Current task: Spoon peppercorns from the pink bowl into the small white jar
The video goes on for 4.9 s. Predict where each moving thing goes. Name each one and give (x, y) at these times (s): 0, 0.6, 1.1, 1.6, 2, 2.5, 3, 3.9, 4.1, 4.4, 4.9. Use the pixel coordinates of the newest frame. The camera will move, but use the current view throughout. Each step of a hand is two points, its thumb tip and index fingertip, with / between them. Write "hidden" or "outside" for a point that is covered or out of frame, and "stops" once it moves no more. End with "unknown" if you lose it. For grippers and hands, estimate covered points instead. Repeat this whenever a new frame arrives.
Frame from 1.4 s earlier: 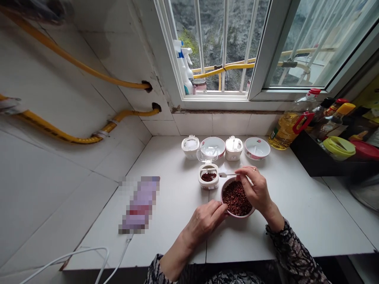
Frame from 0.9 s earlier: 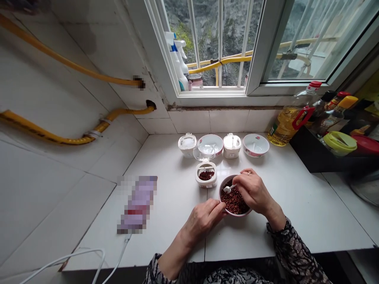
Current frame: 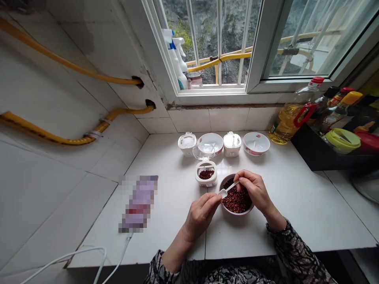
small white plastic spoon: (229, 189) (233, 181) (232, 181) (230, 186) (232, 185) (233, 178) (213, 176) (233, 185) stops
left hand: (218, 202)/(223, 198) (204, 180)/(209, 172) (226, 212)/(226, 205) stops
right hand: (239, 178)/(235, 183) (245, 171)/(241, 174) (240, 177)/(236, 181) (237, 178)/(233, 184) (241, 175)/(236, 180) (244, 168)/(242, 171) (229, 180)/(218, 179) (242, 175)/(235, 178) (241, 175)/(235, 178) (239, 176)/(233, 180) (242, 173)/(238, 177)

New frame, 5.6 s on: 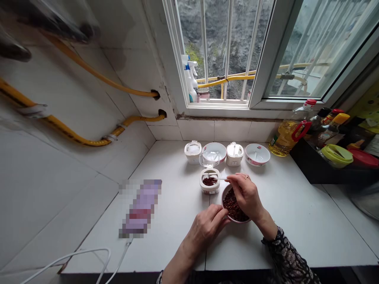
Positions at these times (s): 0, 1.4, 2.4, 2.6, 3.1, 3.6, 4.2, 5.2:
small white plastic spoon: (221, 179) (235, 189) (236, 188) (232, 196) (234, 193) (235, 188) (229, 180) (235, 192)
right hand: (233, 180)/(226, 180) (245, 179)/(241, 180) (245, 181)/(239, 183) (240, 186)/(233, 190) (244, 182)/(239, 186) (245, 177)/(241, 180) (242, 179)/(236, 179) (246, 182)/(241, 186)

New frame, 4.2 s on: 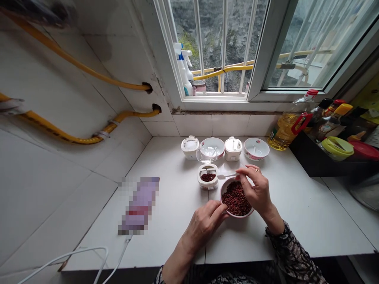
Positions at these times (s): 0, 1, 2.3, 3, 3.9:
small white plastic spoon: (227, 176) (234, 187) (231, 191) (235, 189) (226, 171)
right hand: (241, 174)/(234, 175) (244, 177)/(240, 181) (238, 182)/(232, 186) (244, 177)/(239, 181) (240, 171)/(235, 169)

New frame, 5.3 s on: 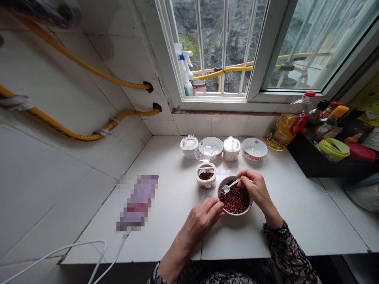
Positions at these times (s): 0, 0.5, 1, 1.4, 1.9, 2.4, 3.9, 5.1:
small white plastic spoon: (231, 185) (218, 170) (232, 183) (230, 187) (229, 188) (230, 189) (213, 173) (229, 191)
right hand: (241, 177)/(237, 179) (230, 173)/(224, 171) (241, 176)/(236, 180) (240, 178)/(234, 182) (238, 179)/(232, 183) (239, 179)/(233, 183) (227, 176)/(218, 175) (239, 178)/(234, 183)

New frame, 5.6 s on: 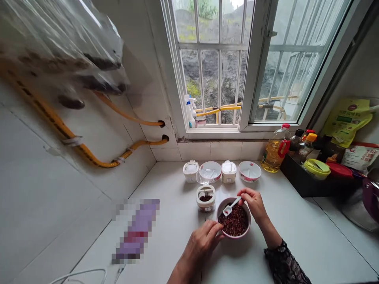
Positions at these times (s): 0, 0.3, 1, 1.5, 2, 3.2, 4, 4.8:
small white plastic spoon: (232, 205) (232, 205) (228, 215) (229, 212) (218, 188) (229, 208) (212, 195) (228, 210)
right hand: (241, 195)/(238, 197) (241, 194)/(238, 195) (236, 202)/(232, 205) (238, 201)/(233, 203) (229, 190)/(224, 189) (238, 199)/(233, 201) (224, 196)/(217, 196) (235, 199)/(230, 204)

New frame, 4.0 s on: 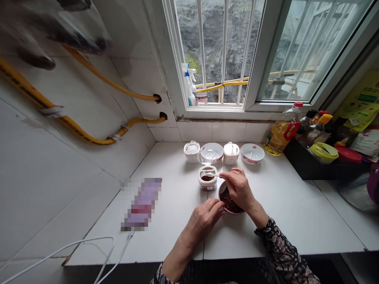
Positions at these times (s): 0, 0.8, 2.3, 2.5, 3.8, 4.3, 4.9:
small white plastic spoon: (214, 175) (229, 190) (229, 188) (228, 190) (216, 174) (230, 185) (230, 188)
right hand: (227, 177)/(219, 176) (237, 180)/(232, 184) (236, 181)/(231, 185) (236, 181)/(230, 185) (230, 177)/(221, 177) (238, 180)/(233, 184) (240, 179)/(235, 183)

